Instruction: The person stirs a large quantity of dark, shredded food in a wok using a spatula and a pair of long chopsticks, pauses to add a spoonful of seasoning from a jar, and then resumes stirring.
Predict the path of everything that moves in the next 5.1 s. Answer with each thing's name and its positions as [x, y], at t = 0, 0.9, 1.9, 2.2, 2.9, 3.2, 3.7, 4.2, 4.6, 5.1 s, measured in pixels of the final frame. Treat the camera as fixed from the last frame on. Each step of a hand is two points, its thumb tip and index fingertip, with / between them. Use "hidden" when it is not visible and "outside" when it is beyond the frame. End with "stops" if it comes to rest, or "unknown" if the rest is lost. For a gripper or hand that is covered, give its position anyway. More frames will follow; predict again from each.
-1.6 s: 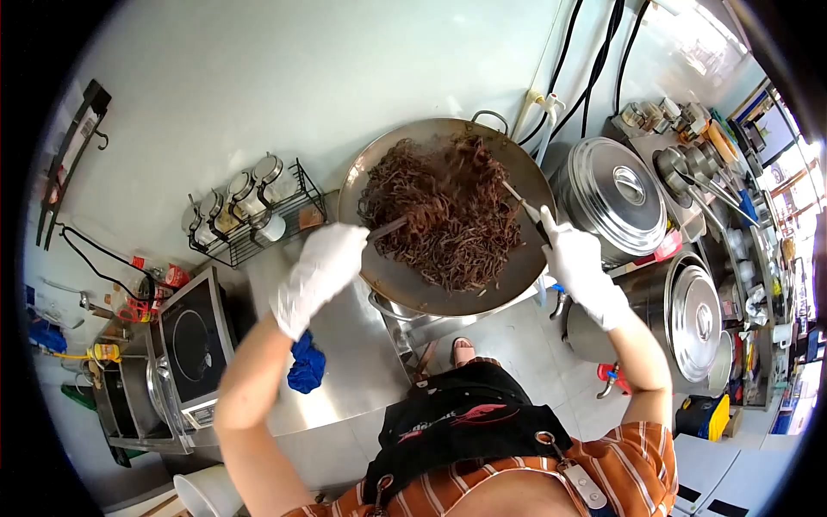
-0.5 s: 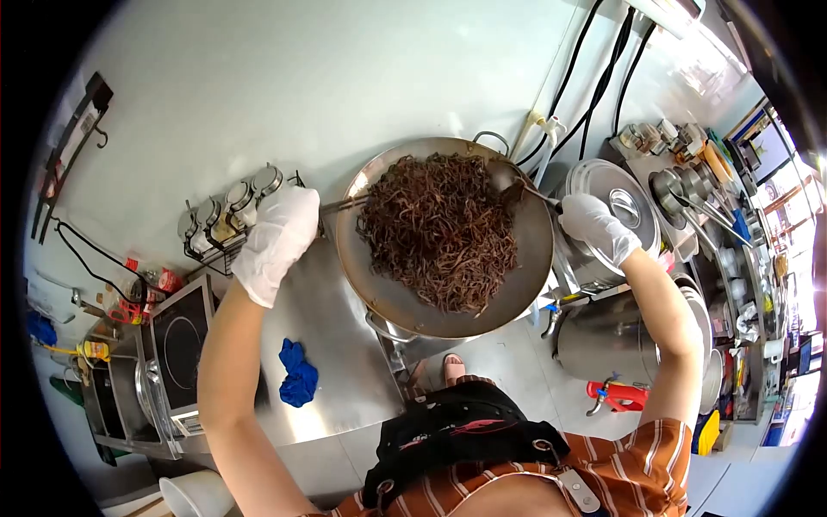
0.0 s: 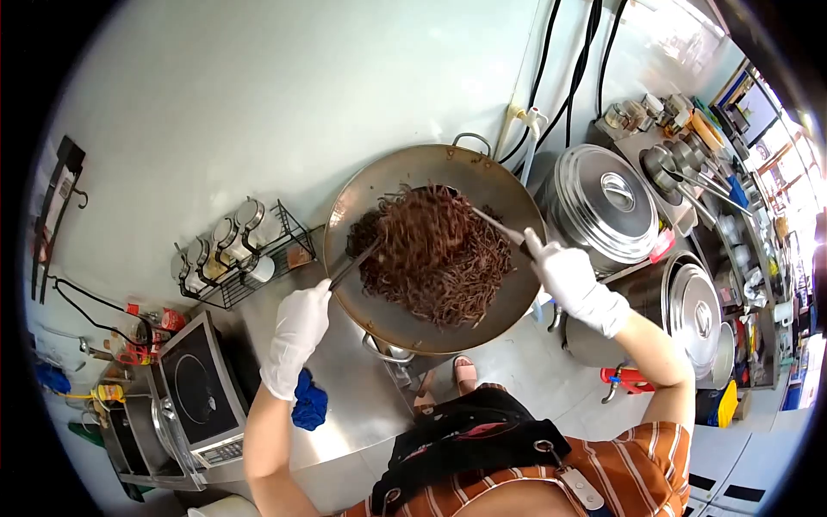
metal spatula with wooden handle: [491, 221] [522, 184] [506, 233] [506, 233] [506, 233] [506, 233] [506, 233] [506, 233] [506, 224] [455, 236]
pair of long wooden chopsticks: [351, 268] [358, 263] [357, 263] [356, 263] [354, 263] [356, 261] [355, 261] [338, 247] [324, 231] [335, 206]
left hand: [329, 293]/[328, 286] [336, 288]/[334, 281] [338, 287]/[335, 280] [339, 287]/[336, 281] [338, 284]/[335, 278] [339, 284]/[335, 278] [339, 283]/[337, 278] [319, 271]/[316, 264] [284, 251]/[282, 255] [306, 206]/[303, 208]
right hand: [540, 266]/[532, 228] [566, 235]/[556, 200] [504, 162]/[504, 164] [484, 154]/[484, 156] [491, 155]/[490, 156] [486, 159]/[490, 157] [487, 151]/[488, 154] [510, 209]/[512, 187] [537, 280]/[542, 258] [518, 296]/[516, 271]

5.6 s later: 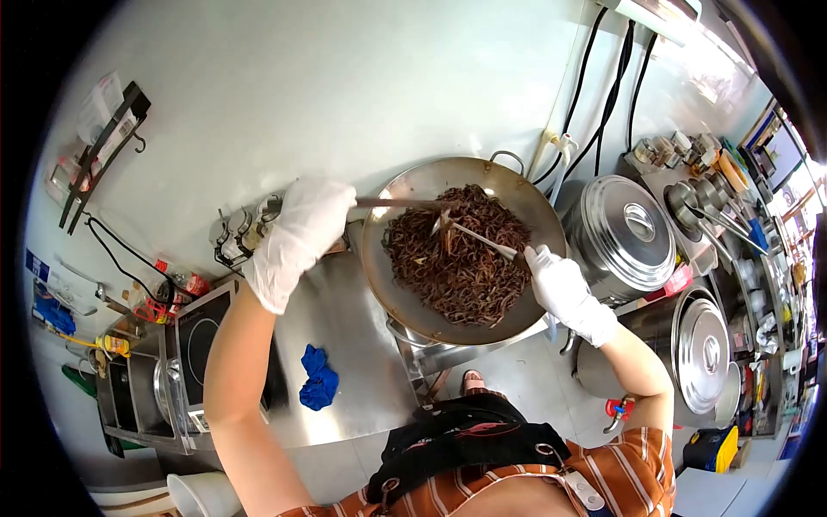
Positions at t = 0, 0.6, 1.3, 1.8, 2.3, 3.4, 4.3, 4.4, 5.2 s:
metal spatula with wooden handle: [483, 240] [503, 215] [536, 220] [514, 245] [495, 262] [505, 289] [552, 257] [558, 271] [500, 281]
pair of long wooden chopsticks: [382, 203] [357, 220] [351, 233] [373, 242] [361, 260] [368, 271] [354, 226] [354, 228] [390, 274]
pile of dark shredded food: [457, 257] [457, 257] [457, 257] [456, 251] [447, 258] [441, 249] [448, 246] [448, 246] [452, 236]
left hand: [348, 201]/[340, 204] [318, 234]/[313, 238] [316, 242]/[316, 243] [355, 250]/[355, 252] [346, 266]/[348, 262] [345, 287]/[347, 279] [320, 229]/[320, 227] [316, 232]/[316, 230] [377, 291]/[378, 282]
right hand: [541, 270]/[535, 255] [560, 235]/[549, 215] [567, 257]/[561, 256] [519, 249]/[520, 253] [517, 305]/[515, 266] [552, 334]/[527, 301] [590, 266]/[605, 278] [581, 268]/[594, 280] [494, 298]/[495, 291]

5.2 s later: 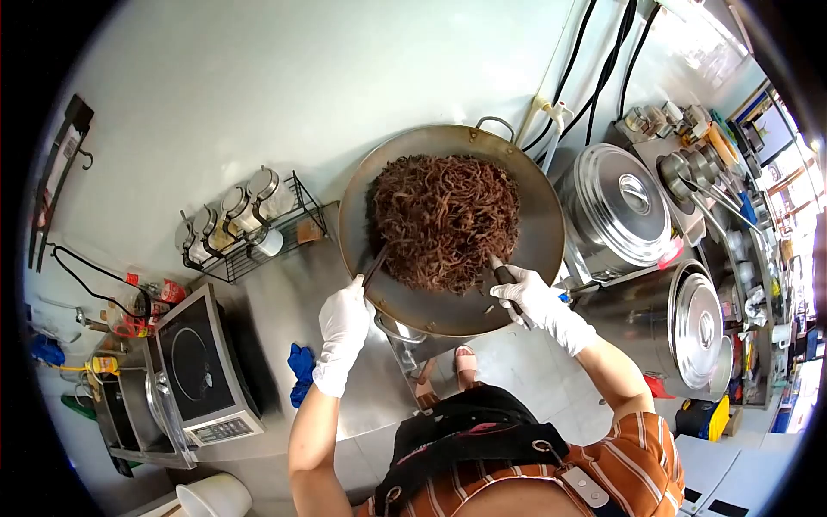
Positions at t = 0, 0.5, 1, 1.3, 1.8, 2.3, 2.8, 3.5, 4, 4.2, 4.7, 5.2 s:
metal spatula with wooden handle: [495, 264] [495, 247] [540, 219] [512, 268] [511, 242] [539, 212] [515, 275] [516, 236] [511, 217] [524, 212] [542, 203] [526, 194]
pair of long wooden chopsticks: [373, 268] [381, 259] [328, 272] [356, 264] [385, 251] [343, 276] [396, 274] [399, 261] [401, 254] [396, 251] [384, 223] [339, 222]
pile of dark shredded food: [443, 221] [443, 228] [431, 249] [431, 236] [450, 216] [448, 239] [443, 224] [454, 212] [447, 219] [449, 222] [456, 222] [450, 214]
left hand: [361, 289]/[361, 277] [364, 283]/[365, 270] [309, 282]/[312, 277] [333, 272]/[335, 274] [372, 272]/[372, 262] [325, 288]/[327, 278] [386, 279]/[387, 280] [388, 283]/[386, 272] [387, 274]/[385, 262] [381, 272]/[381, 258] [356, 235]/[357, 229] [315, 232]/[319, 230]
right hand: [494, 291]/[494, 280] [507, 297]/[511, 263] [582, 267]/[588, 249] [526, 286]/[531, 288] [513, 282]/[517, 256] [579, 266]/[580, 227] [517, 300]/[520, 291] [521, 294]/[532, 259] [521, 284]/[535, 244] [538, 283]/[550, 239] [564, 268]/[573, 227] [548, 231]/[547, 213]

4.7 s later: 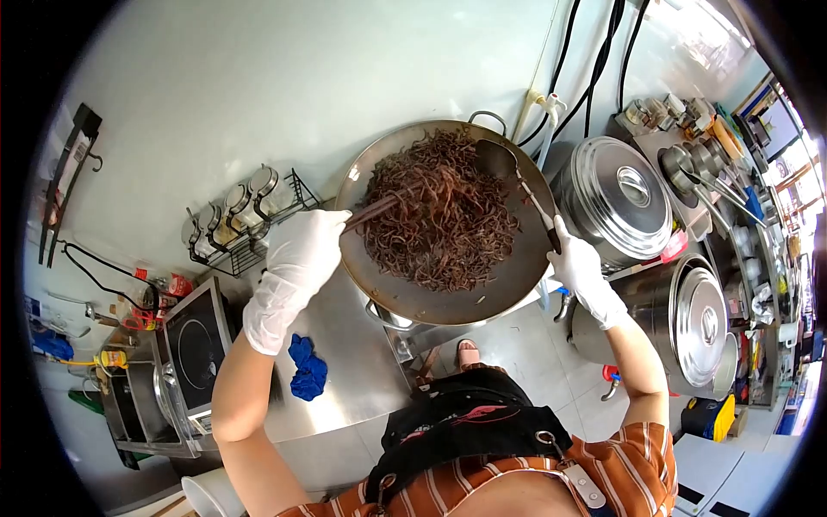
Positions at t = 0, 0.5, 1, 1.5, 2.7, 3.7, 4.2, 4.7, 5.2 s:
metal spatula with wooden handle: [530, 194] [514, 186] [480, 199] [515, 210] [500, 229] [519, 197] [539, 197] [497, 247] [488, 244]
pair of long wooden chopsticks: [367, 213] [330, 214] [370, 229] [349, 269] [370, 226] [371, 168] [317, 209] [345, 233] [375, 244]
pile of dark shredded food: [438, 212] [435, 205] [432, 208] [432, 240] [434, 210] [441, 233] [435, 231] [424, 221] [432, 210]
left hand: [340, 224]/[343, 219] [308, 224]/[312, 222] [355, 247]/[357, 239] [325, 289]/[330, 279] [355, 248]/[357, 238] [348, 162]/[349, 164] [279, 201]/[279, 199] [322, 237]/[322, 236] [367, 264]/[365, 253]
right hand: [552, 257]/[562, 216] [536, 221]/[536, 203] [502, 247]/[504, 211] [572, 280]/[561, 232] [506, 271]/[514, 238] [560, 241]/[550, 203] [573, 225]/[576, 222] [513, 260]/[514, 258] [487, 269]/[489, 262]

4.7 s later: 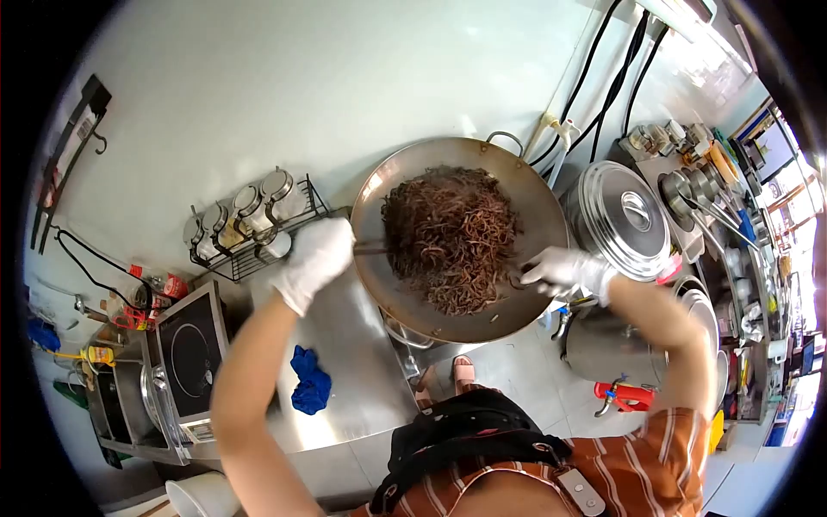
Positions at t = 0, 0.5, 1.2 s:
metal spatula with wooden handle: [517, 269] [510, 265] [533, 236]
pair of long wooden chopsticks: [367, 247] [396, 259] [378, 256]
left hand: [343, 249]/[342, 247] [388, 280]/[384, 268] [363, 274]/[363, 259]
right hand: [533, 282]/[532, 280] [509, 290]/[509, 283] [553, 277]/[551, 231]

